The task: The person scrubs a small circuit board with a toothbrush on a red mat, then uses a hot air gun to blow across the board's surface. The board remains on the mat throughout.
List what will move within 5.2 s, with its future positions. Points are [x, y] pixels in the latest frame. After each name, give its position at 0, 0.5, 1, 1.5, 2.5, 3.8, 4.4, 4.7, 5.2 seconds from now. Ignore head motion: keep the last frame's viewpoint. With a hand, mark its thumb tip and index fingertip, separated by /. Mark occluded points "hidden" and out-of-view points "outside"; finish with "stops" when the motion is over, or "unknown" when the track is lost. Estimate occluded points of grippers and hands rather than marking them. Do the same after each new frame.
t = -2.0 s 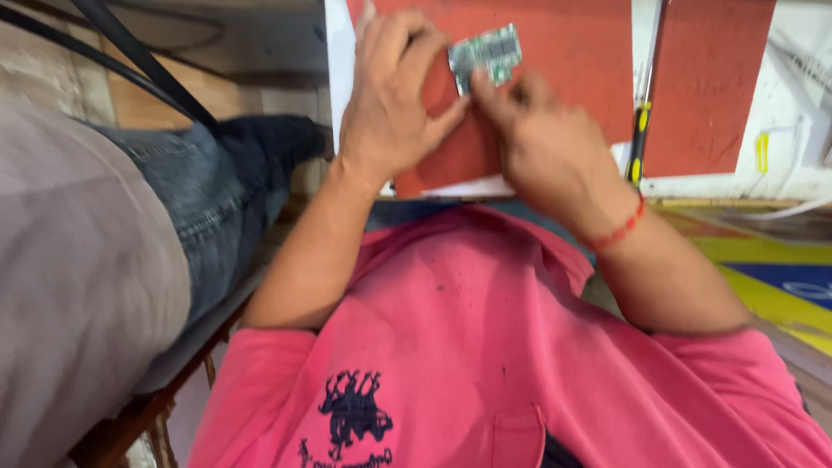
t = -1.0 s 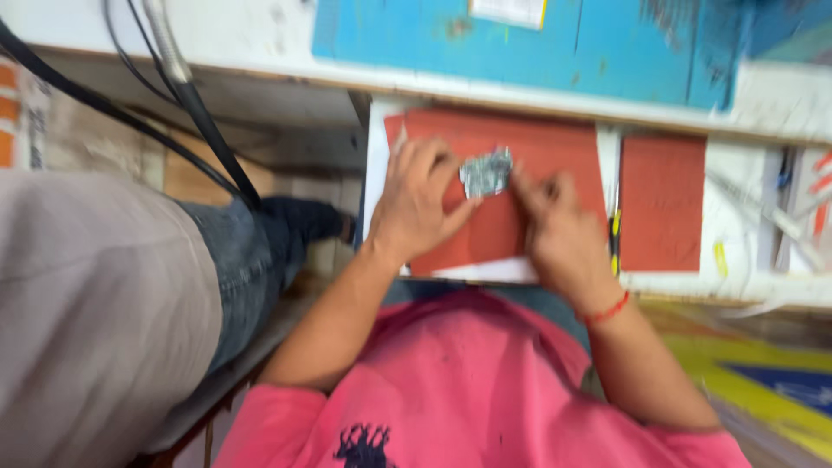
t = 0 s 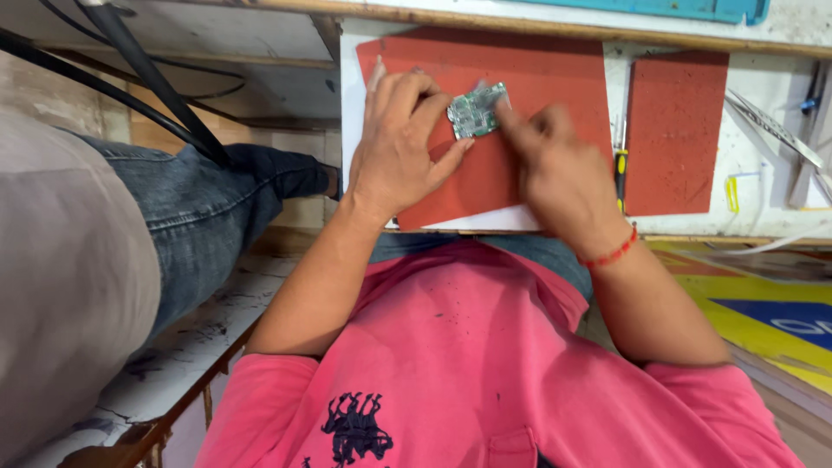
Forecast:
purple and teal toothbrush: [490, 96] [483, 103] [473, 107] [468, 119] [477, 121] [471, 129] [495, 91] [499, 83] [489, 92]
right hand: [536, 156]/[504, 111] [530, 153]/[494, 110] [520, 156]/[485, 116] [517, 162]/[477, 123] [525, 168]/[489, 126] [518, 167]/[482, 126] [532, 149]/[509, 108] [528, 151]/[506, 99] [526, 153]/[501, 106]

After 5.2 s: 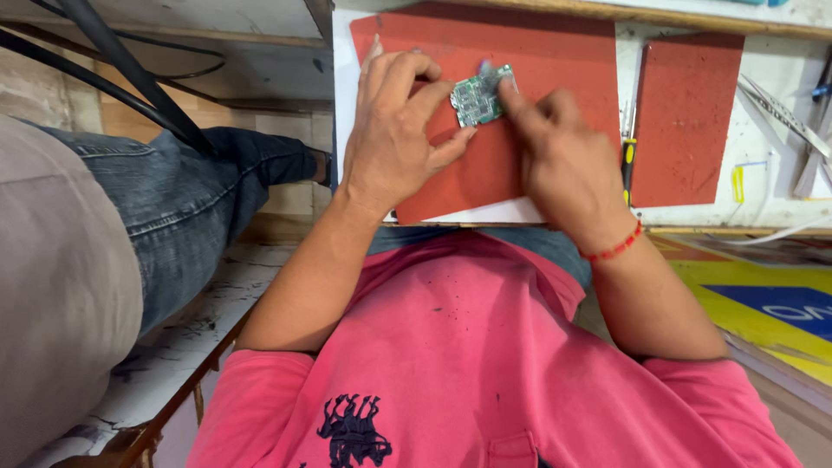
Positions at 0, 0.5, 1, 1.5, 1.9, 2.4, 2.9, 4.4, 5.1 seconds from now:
purple and teal toothbrush: [491, 77] [500, 71] [506, 73] [508, 70] [471, 116] [471, 112] [473, 108] [461, 105] [490, 109]
right hand: [529, 142]/[504, 92] [528, 137]/[509, 91] [532, 134]/[519, 87] [527, 129]/[514, 85] [516, 157]/[487, 114] [511, 153]/[484, 108] [529, 155]/[487, 104] [515, 153]/[476, 110] [538, 172]/[503, 110]

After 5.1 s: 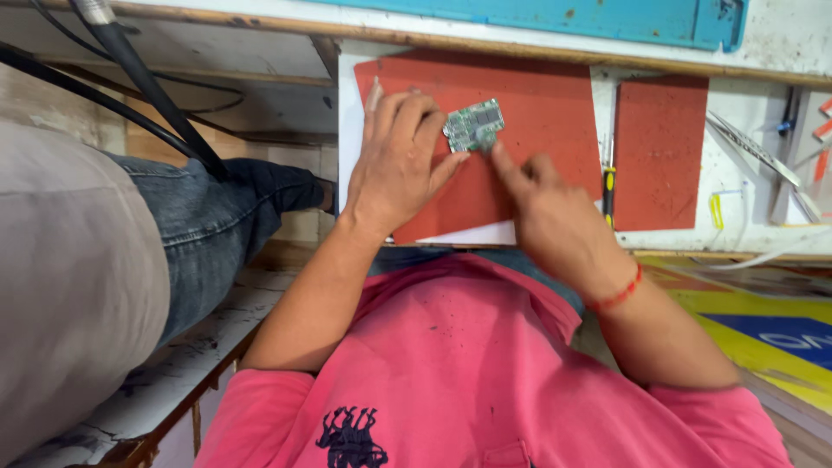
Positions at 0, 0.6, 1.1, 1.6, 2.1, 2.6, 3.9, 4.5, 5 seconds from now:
purple and teal toothbrush: [487, 139] [490, 123] [478, 103] [497, 118] [480, 125] [468, 137] [468, 137] [501, 95] [497, 94]
right hand: [532, 197]/[499, 139] [532, 176]/[502, 122] [522, 168]/[496, 114] [521, 165]/[504, 121] [519, 166]/[490, 124] [507, 168]/[475, 124] [509, 172]/[480, 135] [526, 152]/[508, 109] [517, 149]/[502, 107]

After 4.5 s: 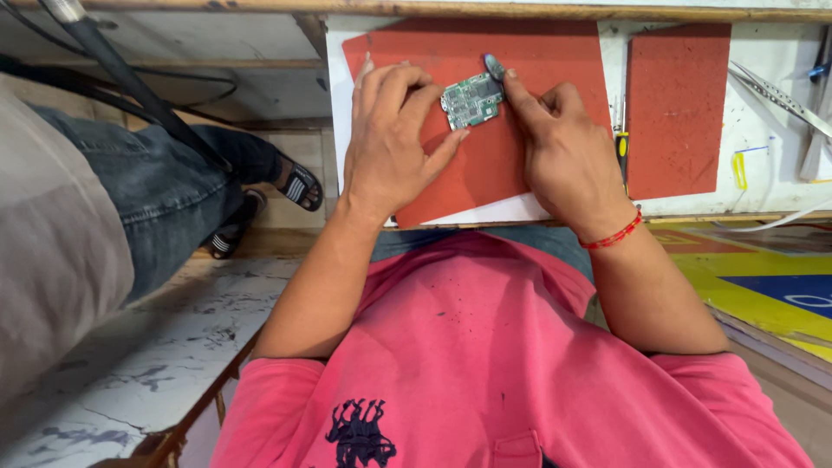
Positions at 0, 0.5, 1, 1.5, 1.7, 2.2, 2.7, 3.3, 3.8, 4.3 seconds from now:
purple and teal toothbrush: [497, 69] [489, 71] [483, 64] [469, 96] [454, 112] [445, 112] [456, 110] [482, 85] [491, 69] [495, 81]
left hand: [464, 141]/[444, 96] [459, 140]/[443, 88] [459, 138]/[448, 87] [462, 137]/[442, 76] [460, 138]/[442, 83] [459, 135]/[439, 86] [463, 136]/[447, 86] stops
right hand: [526, 130]/[505, 84] [517, 128]/[498, 82] [512, 126]/[498, 85] [512, 148]/[485, 103] [500, 154]/[477, 117] [504, 152]/[471, 109] [508, 155]/[473, 109] [527, 143]/[497, 96] [528, 135]/[505, 87] [529, 142]/[510, 99]

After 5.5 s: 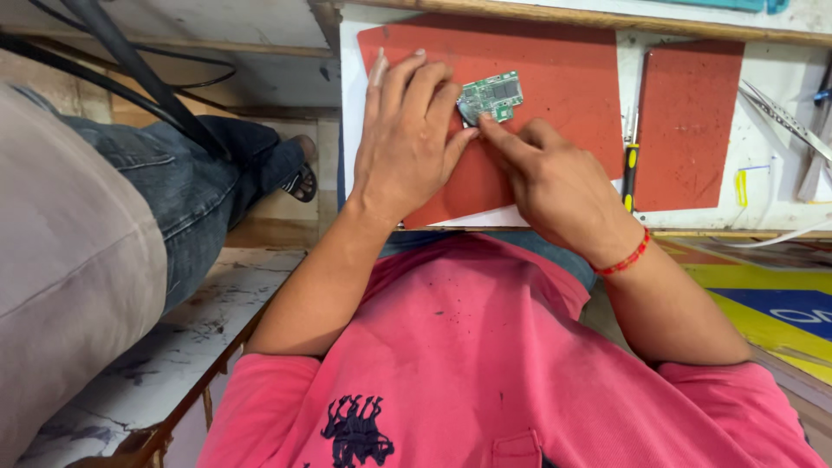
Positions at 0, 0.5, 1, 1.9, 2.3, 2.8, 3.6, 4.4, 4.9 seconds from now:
purple and teal toothbrush: [472, 112] [601, 105] [604, 119] [645, 126] stops
black hot air gun with hose: hidden hidden outside [553, 83] [370, 127] [370, 165] [383, 168] [377, 157] [387, 161]
small green circuit board: [490, 97] [479, 114] [479, 114] [479, 114] [479, 114] [480, 120] [493, 113] [508, 111] [508, 112]
left hand: [475, 130]/[454, 78] [430, 85]/[381, 29] outside [495, 192]/[453, 134] [418, 109]/[429, 82] [398, 145]/[407, 117] [414, 155]/[417, 121] [410, 144]/[416, 120] [423, 154]/[428, 128]
right hand: [514, 150]/[483, 107] [597, 115]/[607, 79] [615, 131]/[613, 116] [508, 121]/[563, 98] [498, 137]/[537, 86] [523, 124]/[496, 68] [508, 109]/[500, 63] [512, 113]/[513, 72] [513, 110]/[511, 73]

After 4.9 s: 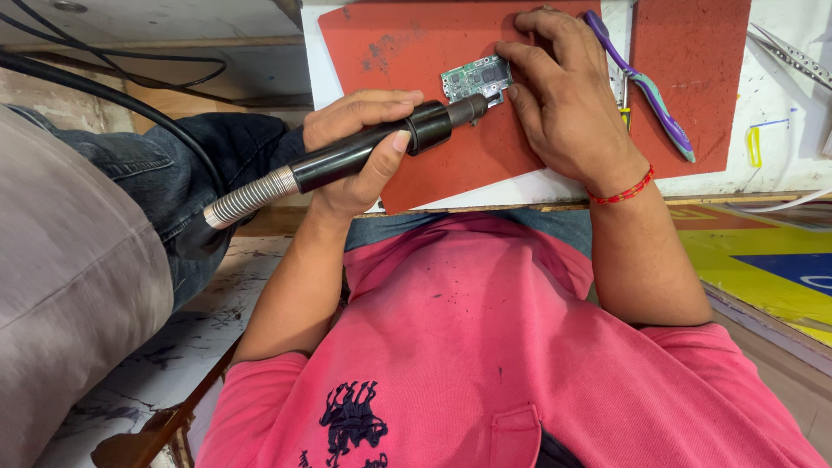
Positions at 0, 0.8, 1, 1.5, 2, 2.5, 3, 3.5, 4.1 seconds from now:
black hot air gun with hose: [369, 146] [374, 158] [374, 160] [362, 137] [370, 131] [365, 142] [360, 143] [362, 138] [330, 132]
left hand: [405, 135]/[409, 107] [412, 143]/[415, 115] [413, 147]/[416, 119] [401, 126]/[400, 95] [413, 125]/[403, 86] [402, 125]/[400, 95] [392, 121]/[392, 93] [397, 122]/[395, 91] [359, 105]/[361, 79]
right hand: [501, 79]/[494, 40] [505, 79]/[492, 37] [505, 78]/[491, 39] [500, 79]/[490, 38] [497, 80]/[502, 32] [494, 84]/[495, 35] [515, 85]/[512, 48] stops

